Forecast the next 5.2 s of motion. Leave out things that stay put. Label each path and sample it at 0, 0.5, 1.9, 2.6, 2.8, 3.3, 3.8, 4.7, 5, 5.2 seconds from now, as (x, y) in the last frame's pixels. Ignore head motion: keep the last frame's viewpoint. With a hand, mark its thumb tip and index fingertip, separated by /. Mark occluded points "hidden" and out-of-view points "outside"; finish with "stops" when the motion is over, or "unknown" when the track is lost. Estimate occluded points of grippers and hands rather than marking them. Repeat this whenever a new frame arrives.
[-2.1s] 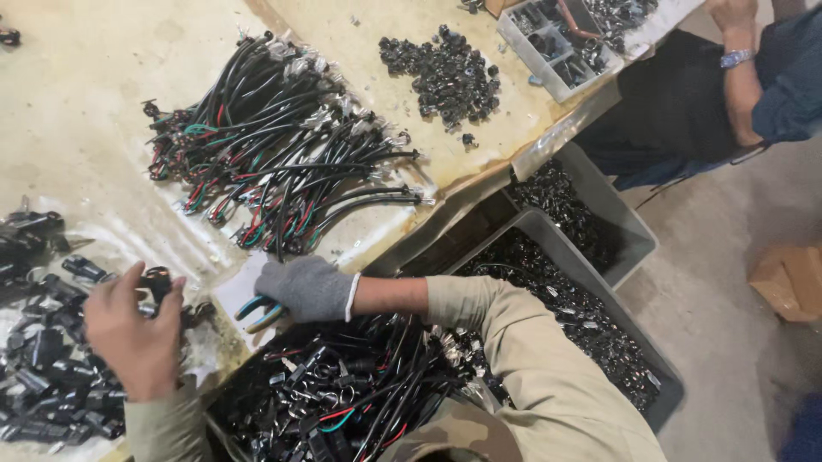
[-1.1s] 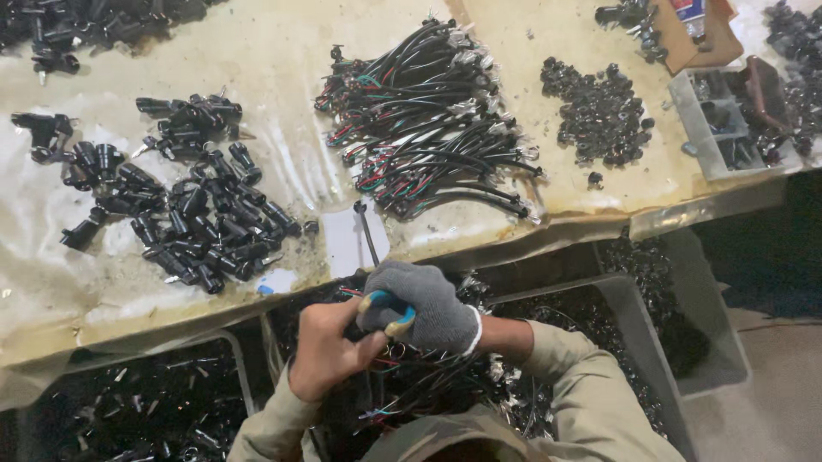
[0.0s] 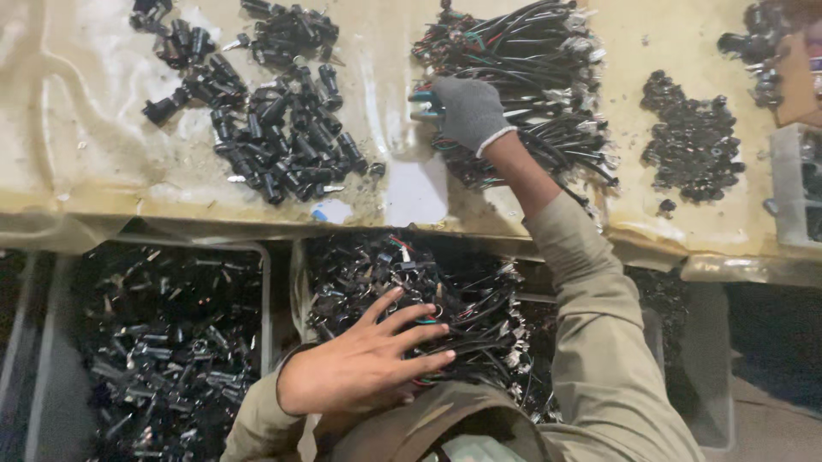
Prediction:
blue and yellow handled pliers: (426, 105) (412, 210) (446, 268) (504, 276) (408, 127) (446, 91) (477, 180) (504, 170) (481, 200) (430, 215)
black ignition lock barrel: hidden (299, 177) (407, 273) (430, 312) (411, 301) (410, 313) hidden hidden hidden hidden
black cable with coloured wires: hidden (452, 159) (384, 219) (432, 228) (435, 244) (435, 251) (475, 345) hidden hidden hidden
black cable with coloured wires: hidden (405, 92) (405, 92) (405, 92) (405, 92) (420, 30) hidden hidden hidden hidden
black cable with coloured wires: hidden hidden hidden hidden hidden hidden hidden (475, 164) (454, 207) hidden
left hand: (411, 401)/(453, 355) (325, 197)/(321, 170) (435, 295)/(421, 271) (455, 321)/(456, 298) (440, 304)/(437, 289) (432, 313)/(431, 300) (420, 384)/(440, 375) (394, 391)/(428, 388) (404, 388)/(433, 350) (386, 204)/(382, 202)
right hand: (425, 107)/(440, 92) (416, 214)/(412, 191) (418, 262)/(428, 243) (448, 282)/(462, 298) (395, 154)/(411, 160) (457, 70)/(456, 69) (475, 169)/(479, 151) (502, 172)/(495, 150) (470, 208)/(471, 186) (424, 219)/(426, 196)

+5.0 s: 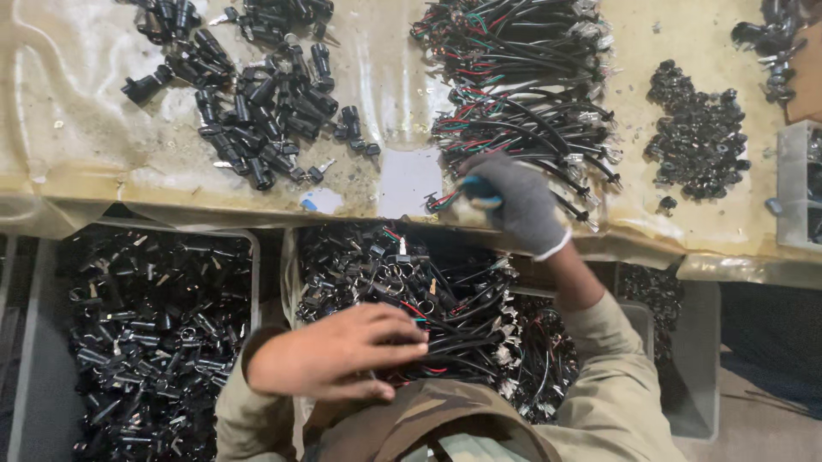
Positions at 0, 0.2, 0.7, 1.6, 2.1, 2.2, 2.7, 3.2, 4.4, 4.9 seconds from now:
blue and yellow handled pliers: (478, 193) (425, 205) (433, 200) (458, 278) (569, 337) (565, 379) (499, 128) (497, 110) (430, 199) (467, 294)
black ignition lock barrel: hidden (356, 196) (388, 178) (415, 280) (446, 335) (447, 321) hidden hidden hidden hidden
black cable with coloured wires: (450, 199) hidden hidden (436, 199) (471, 249) (477, 246) hidden hidden hidden hidden
black ignition lock barrel: hidden hidden hidden hidden hidden hidden hidden (339, 73) (427, 262) (418, 301)
black cable with coloured wires: hidden hidden hidden hidden hidden hidden hidden hidden (478, 143) (424, 207)
left hand: (392, 385)/(422, 347) (379, 194)/(375, 192) (393, 184)/(372, 164) (437, 297)/(422, 276) (459, 350)/(464, 311) (457, 340)/(457, 307) (394, 335)/(441, 302) (352, 69)/(352, 48) (444, 288)/(442, 261) (443, 320)/(438, 299)
right hand: (466, 200)/(469, 177) (419, 210)/(421, 186) (422, 210)/(438, 194) (434, 269)/(441, 257) (511, 359)/(506, 332) (511, 369)/(506, 341) (494, 137)/(508, 105) (497, 110)/(506, 94) (417, 213)/(437, 191) (442, 316)/(439, 298)

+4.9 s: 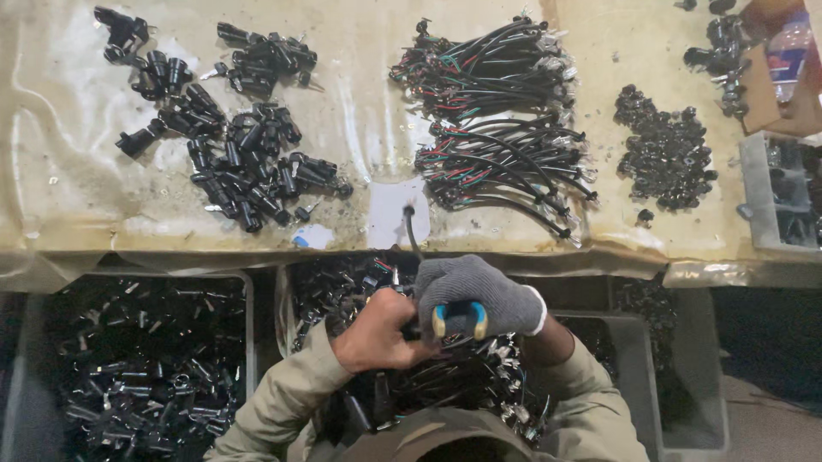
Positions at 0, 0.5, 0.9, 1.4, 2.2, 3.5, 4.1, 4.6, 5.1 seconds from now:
blue and yellow handled pliers: (459, 318) (455, 296) (579, 346) (562, 207) (409, 239) (508, 299) (501, 323) (598, 360) (547, 306)
black ignition lock barrel: (412, 329) (409, 310) (443, 361) hidden hidden hidden hidden hidden hidden
black cable with coloured wires: (411, 236) (429, 230) (451, 279) (469, 372) hidden hidden hidden hidden hidden
black ignition lock barrel: hidden hidden hidden hidden (330, 178) (403, 324) (406, 319) (448, 359) (441, 345)
black cable with coloured wires: hidden hidden hidden (504, 218) (393, 213) (469, 200) (446, 254) (470, 279) (461, 255)
left hand: (438, 345)/(432, 325) (435, 330)/(421, 308) (459, 383)/(460, 339) (408, 404)/(450, 379) (332, 205)/(350, 170) (433, 336)/(426, 315) (437, 321)/(433, 293) (458, 378)/(459, 334) (450, 364)/(454, 328)
right hand: (436, 342)/(431, 324) (421, 304)/(431, 290) (521, 375)/(517, 375) (514, 192)/(517, 202) (408, 255)/(405, 218) (437, 300)/(443, 284) (456, 321)/(462, 313) (522, 381)/(503, 373) (519, 331)/(503, 334)

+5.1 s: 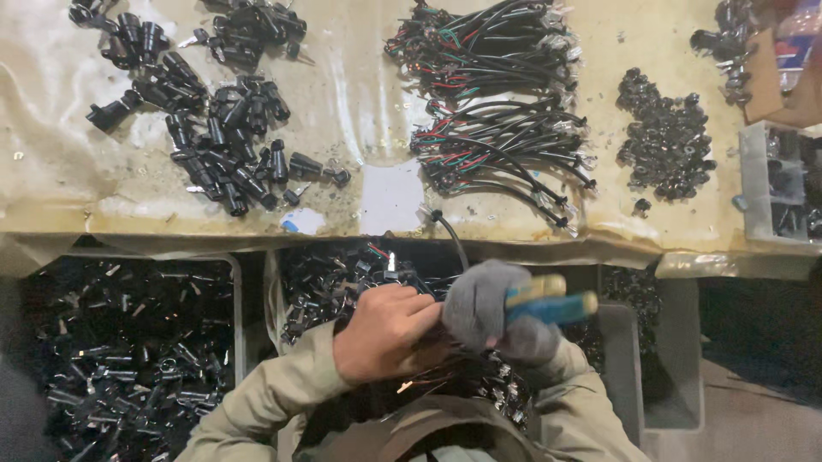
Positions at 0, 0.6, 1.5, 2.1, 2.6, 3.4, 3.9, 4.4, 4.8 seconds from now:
blue and yellow handled pliers: (546, 300) (444, 109) (406, 211) (466, 299) (462, 308) (579, 279) (555, 262) (549, 61) (457, 175)
black ignition lock barrel: (306, 167) (306, 167) (345, 197) (407, 300) (410, 318) (445, 325) hidden hidden hidden
black cable with coloured wires: hidden hidden hidden (436, 195) (413, 222) (444, 247) (433, 238) hidden hidden
black cable with coloured wires: hidden hidden (527, 122) (527, 122) (527, 122) (527, 122) (527, 122) (466, 150) (418, 172)
left hand: (443, 353)/(447, 317) (381, 371)/(410, 324) (329, 180)/(350, 173) (430, 327)/(421, 305) (424, 336)/(424, 308) (451, 339)/(446, 307) (427, 333)/(434, 306) (373, 384)/(389, 318) (263, 135)/(219, 98)
right hand: (516, 325)/(499, 327) (431, 107)/(443, 103) (400, 231)/(414, 205) (450, 318)/(441, 292) (433, 314)/(435, 293) (498, 324)/(500, 322) (523, 261)/(507, 271) (529, 74)/(548, 63) (443, 184)/(446, 158)

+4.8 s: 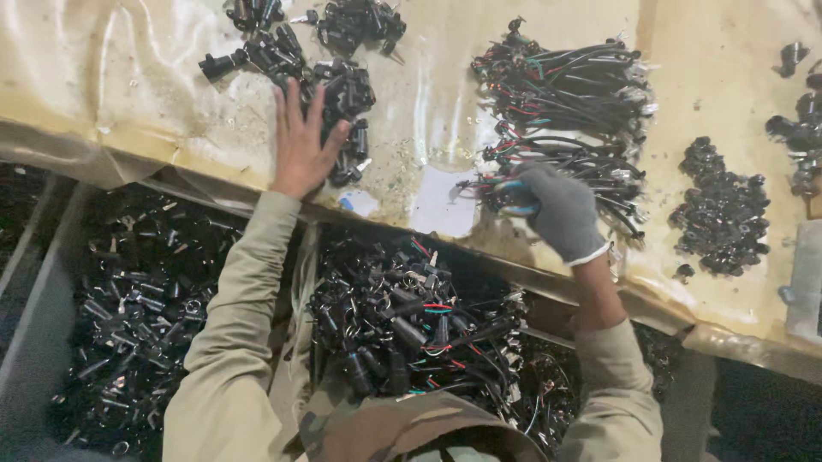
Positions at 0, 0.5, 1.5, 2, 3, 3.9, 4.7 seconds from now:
blue and yellow handled pliers: (516, 198) (448, 208) (444, 207) (471, 227) (625, 359) (534, 148) (500, 239)
black cable with coloured wires: (482, 186) hidden hidden hidden (508, 260) hidden hidden
bunch of black lock barrels: (358, 26) (362, 47) (370, 93) hidden hidden hidden hidden
black ignition lock barrel: hidden hidden (413, 75) (416, 245) (473, 350) hidden hidden
right hand: (500, 203)/(511, 180) (434, 209)/(454, 190) (435, 219)/(453, 199) (453, 237)/(474, 216) (508, 351)/(507, 332) (496, 158)/(500, 152) (471, 241)/(487, 228)

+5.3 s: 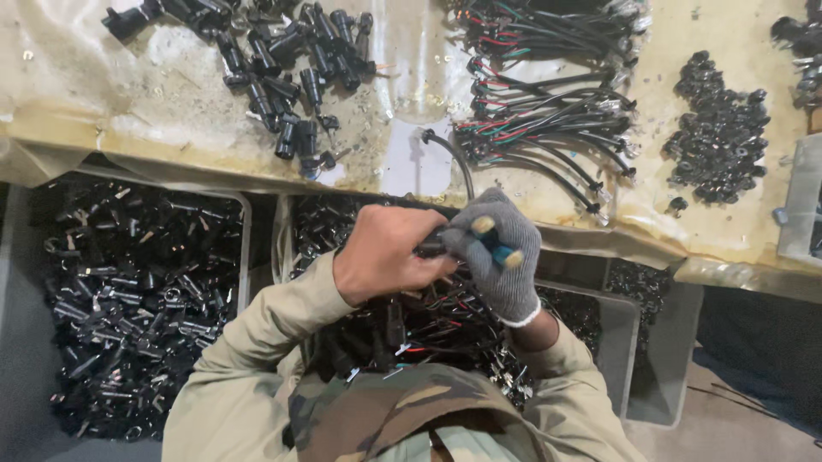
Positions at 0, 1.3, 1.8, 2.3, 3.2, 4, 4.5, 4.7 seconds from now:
blue and yellow handled pliers: (495, 244) (521, 38) (631, 26) (507, 91) (418, 185) (480, 279) (467, 251) (474, 279)
black ignition lock barrel: hidden hidden hidden (350, 51) (332, 108) (419, 256) (411, 251) (414, 288)
black cable with coloured wires: hidden hidden hidden hidden (503, 105) (461, 176) (450, 172) (457, 179)
left hand: (452, 269)/(437, 237) (390, 362)/(428, 346) (385, 104)/(369, 71) (381, 90)/(369, 67) (367, 112)/(340, 87) (442, 273)/(442, 257) (432, 275)/(430, 253) (430, 303)/(433, 279)
right hand: (438, 233)/(452, 225) (498, 56)/(511, 62) (560, 17)/(562, 11) (490, 79)/(502, 68) (410, 194)/(425, 171) (479, 296)/(466, 259) (441, 261)/(454, 239) (448, 298)/(452, 275)

